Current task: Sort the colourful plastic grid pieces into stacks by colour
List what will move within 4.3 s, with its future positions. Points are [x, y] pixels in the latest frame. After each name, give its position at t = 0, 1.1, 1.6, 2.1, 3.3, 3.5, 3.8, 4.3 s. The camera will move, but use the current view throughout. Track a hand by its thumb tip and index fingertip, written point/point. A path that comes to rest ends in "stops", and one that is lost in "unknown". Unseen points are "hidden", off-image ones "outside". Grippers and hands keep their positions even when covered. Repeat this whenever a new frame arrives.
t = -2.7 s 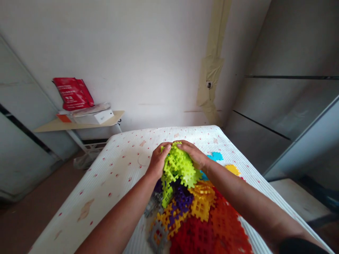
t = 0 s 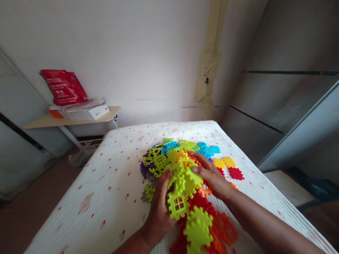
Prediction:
pile of colourful plastic grid pieces: [186, 190] [185, 196] [185, 194] [186, 193] [183, 196] [183, 197] [183, 197] [182, 200]
left hand: [182, 202]/[169, 174] [154, 184]/[149, 171] [149, 156]/[145, 149] [164, 156]/[156, 148] [170, 155]/[170, 148] [168, 149]/[170, 145] [162, 149]/[166, 143] [157, 168]/[162, 174]
right hand: [193, 167]/[189, 153] [174, 176]/[170, 167] [205, 145]/[209, 138] [191, 149]/[194, 145] [179, 150]/[175, 149] [178, 148]/[174, 149] [177, 160]/[172, 149] [190, 208]/[176, 196]

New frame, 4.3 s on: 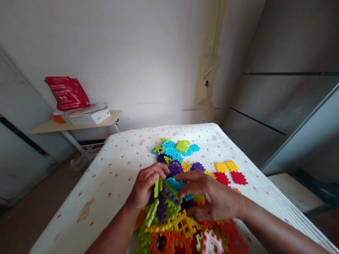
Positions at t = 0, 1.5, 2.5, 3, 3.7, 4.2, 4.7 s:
pile of colourful plastic grid pieces: [183, 208] [181, 202] [183, 226] [181, 222] [180, 213] [176, 201] [176, 202]
left hand: [157, 174]/[163, 180] [164, 144]/[164, 141] [159, 177]/[167, 169] outside/[135, 209] outside/[178, 242] [179, 234]/[181, 204] [170, 204]/[168, 184]
right hand: [191, 217]/[177, 204] [165, 143]/[165, 146] [192, 186]/[188, 171] [251, 204]/[239, 192] [215, 211]/[213, 186] [198, 190]/[199, 170] [178, 173]/[176, 161]

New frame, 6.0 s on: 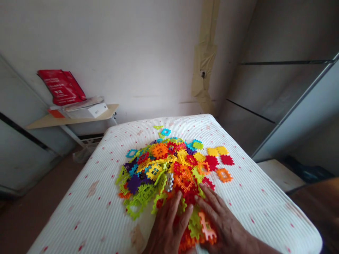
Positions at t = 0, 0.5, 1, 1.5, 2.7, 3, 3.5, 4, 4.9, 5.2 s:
pile of colourful plastic grid pieces: [169, 178] [162, 171] [161, 174] [160, 175] [162, 178] [160, 182] [158, 182] [157, 186] stops
solid lime green plastic piece: hidden hidden hidden hidden [167, 152] [165, 158] [167, 162] [165, 163] [162, 162] [161, 162]
left hand: [188, 239]/[190, 207] [175, 190]/[179, 170] [158, 157]/[153, 143] [151, 156]/[147, 147] [138, 159]/[140, 151] [136, 167]/[137, 157] [123, 152]/[123, 147] [130, 150]/[127, 143] [120, 163]/[124, 157] [120, 166]/[123, 161]
right hand: [202, 238]/[196, 198] [188, 186]/[184, 162] [162, 149]/[161, 133] [166, 140]/[166, 139] [170, 138]/[168, 135] [156, 144]/[155, 140] [158, 128]/[162, 123] [136, 146]/[137, 144] [218, 150]/[215, 147] [195, 143]/[193, 139]

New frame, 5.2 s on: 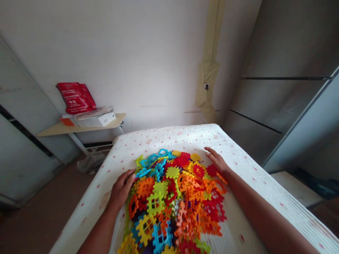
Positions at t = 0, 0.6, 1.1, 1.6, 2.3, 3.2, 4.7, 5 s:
pile of colourful plastic grid pieces: [171, 200] [162, 204] [162, 210] [164, 207] [159, 190] [162, 191] [159, 198] [159, 198]
solid lime green plastic piece: [173, 172] [166, 176] [163, 176] [162, 177] [159, 163] [157, 167] stops
left hand: [134, 175]/[136, 171] [127, 181]/[130, 177] [110, 200]/[113, 183] unknown
right hand: [207, 153]/[204, 149] [168, 154]/[167, 153] [188, 153]/[186, 146] outside [188, 229]/[176, 218] [199, 168]/[196, 157] [193, 155]/[191, 152] [183, 161]/[180, 155]

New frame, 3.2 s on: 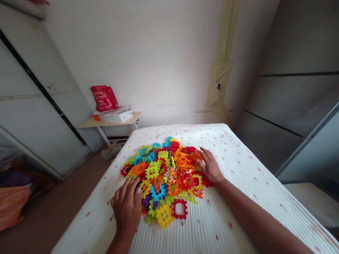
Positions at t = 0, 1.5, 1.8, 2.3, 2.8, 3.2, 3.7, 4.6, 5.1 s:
left hand: [138, 189]/[138, 178] [122, 167]/[122, 166] [125, 167]/[124, 166] [125, 168]/[125, 166] [125, 167]/[124, 166] [128, 167]/[128, 165] [131, 167]/[132, 165] [118, 169]/[119, 168] [119, 169]/[119, 168]
right hand: [198, 161]/[197, 152] [195, 150]/[194, 148] [186, 154]/[184, 149] [183, 154]/[183, 155] [182, 155]/[182, 156] [181, 158]/[178, 156] [181, 159]/[178, 156] [161, 162]/[158, 157] [161, 160]/[159, 155]

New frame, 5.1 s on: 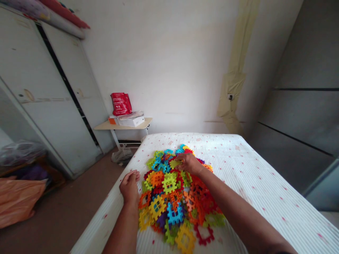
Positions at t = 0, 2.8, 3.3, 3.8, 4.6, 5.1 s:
solid lime green plastic piece: [175, 163] [230, 145] [232, 149] stops
right hand: [178, 167]/[175, 162] [230, 147]/[232, 146] [234, 152]/[236, 150] [234, 151]/[236, 151] [233, 160]/[232, 157] [226, 162]/[223, 161]

